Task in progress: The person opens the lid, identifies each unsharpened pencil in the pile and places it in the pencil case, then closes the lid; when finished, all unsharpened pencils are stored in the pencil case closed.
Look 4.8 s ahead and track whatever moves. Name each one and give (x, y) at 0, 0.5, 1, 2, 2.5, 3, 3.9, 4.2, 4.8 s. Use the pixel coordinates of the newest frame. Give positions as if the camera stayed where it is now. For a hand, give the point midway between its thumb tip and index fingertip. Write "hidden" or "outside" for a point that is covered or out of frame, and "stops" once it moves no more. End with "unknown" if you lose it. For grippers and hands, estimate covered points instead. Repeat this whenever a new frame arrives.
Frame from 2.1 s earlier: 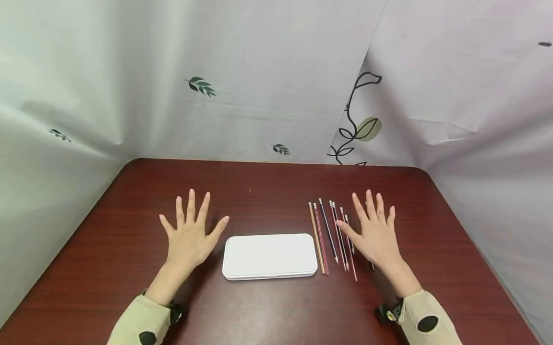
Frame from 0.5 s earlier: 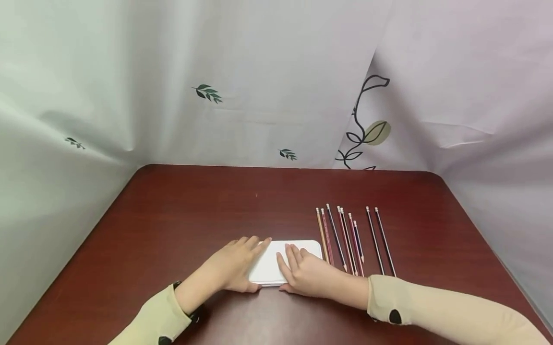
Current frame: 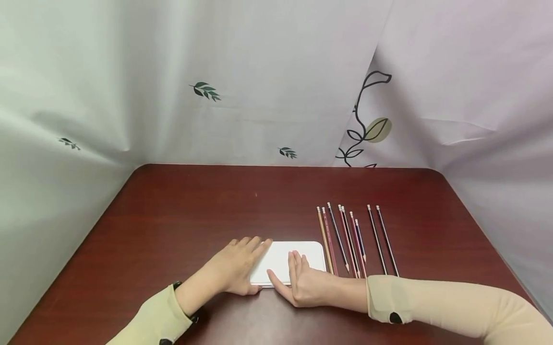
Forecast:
white pencil case: (279, 264) (279, 263) (280, 263) (275, 264) (276, 258) (276, 252) stops
left hand: (261, 267) (261, 267) (262, 267) (238, 265) (233, 259) (233, 266) stops
right hand: (274, 283) (275, 283) (265, 277) (293, 268) (301, 233) (305, 217) (320, 228) (320, 234) (318, 233)

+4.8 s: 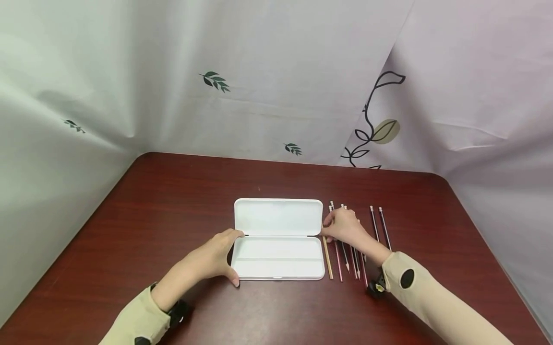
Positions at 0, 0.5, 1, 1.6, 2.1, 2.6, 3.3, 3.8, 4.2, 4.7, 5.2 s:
yellow pencil: (326, 243) (330, 235) (321, 215) (289, 236) (278, 256) stops
right hand: (320, 231) (323, 225) (317, 213) (288, 243) (280, 259) (287, 258) (335, 243) (333, 247) (333, 248) (328, 250) (329, 243)

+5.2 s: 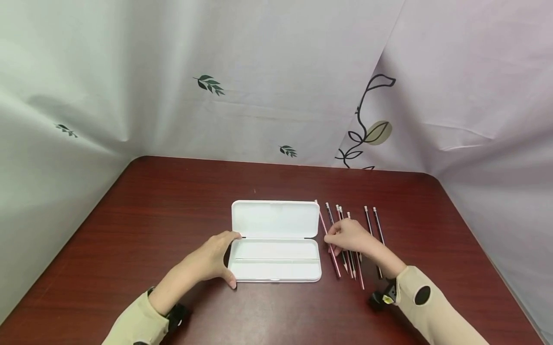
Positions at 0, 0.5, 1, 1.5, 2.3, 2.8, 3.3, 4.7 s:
pink pencil: (328, 239) (328, 212) (296, 228) (275, 248) (276, 257) stops
right hand: (324, 244) (324, 225) (298, 242) (286, 258) (283, 259) (313, 250) (339, 246) (338, 229)

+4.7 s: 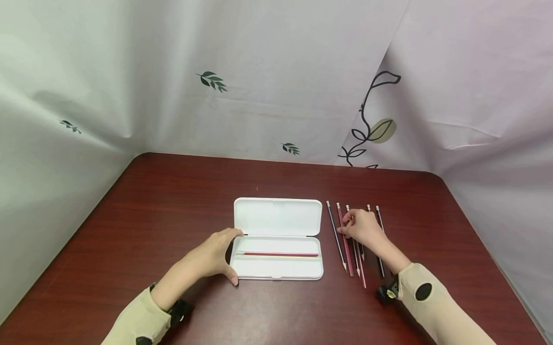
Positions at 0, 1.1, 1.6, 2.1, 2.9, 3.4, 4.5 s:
pink pencil: (345, 240) (341, 222) (314, 213) (285, 232) (277, 250) stops
blue sharpened pencil: (336, 236) (322, 240) (325, 244) stops
right hand: (340, 228) (338, 215) (311, 212) (288, 240) (289, 256) (315, 240) (353, 236)

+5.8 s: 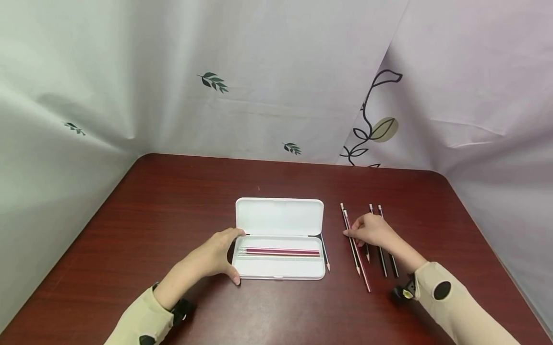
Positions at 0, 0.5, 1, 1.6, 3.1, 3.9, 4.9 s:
pink pencil: (357, 251) (359, 236) (322, 213) (295, 227) (280, 245) stops
right hand: (348, 236) (352, 219) (320, 204) (292, 233) (290, 249) (354, 236) (375, 237)

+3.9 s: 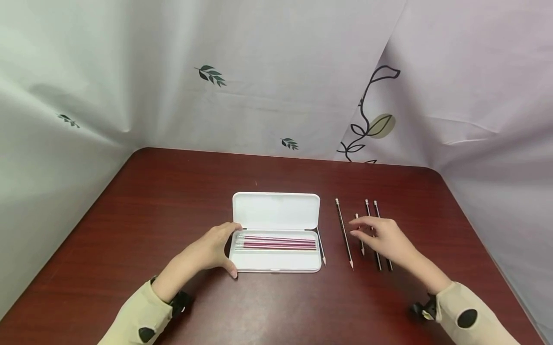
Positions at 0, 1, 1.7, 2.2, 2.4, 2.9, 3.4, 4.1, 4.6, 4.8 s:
dark blue unsharpened pencil: (373, 235) (372, 234) (369, 229) (356, 214) (342, 210) (311, 210) (292, 220) (275, 235) stops
right hand: (350, 231) (370, 232) (366, 230) (353, 216) (337, 215) (307, 218) (292, 226) (280, 240) (284, 239) (289, 240)

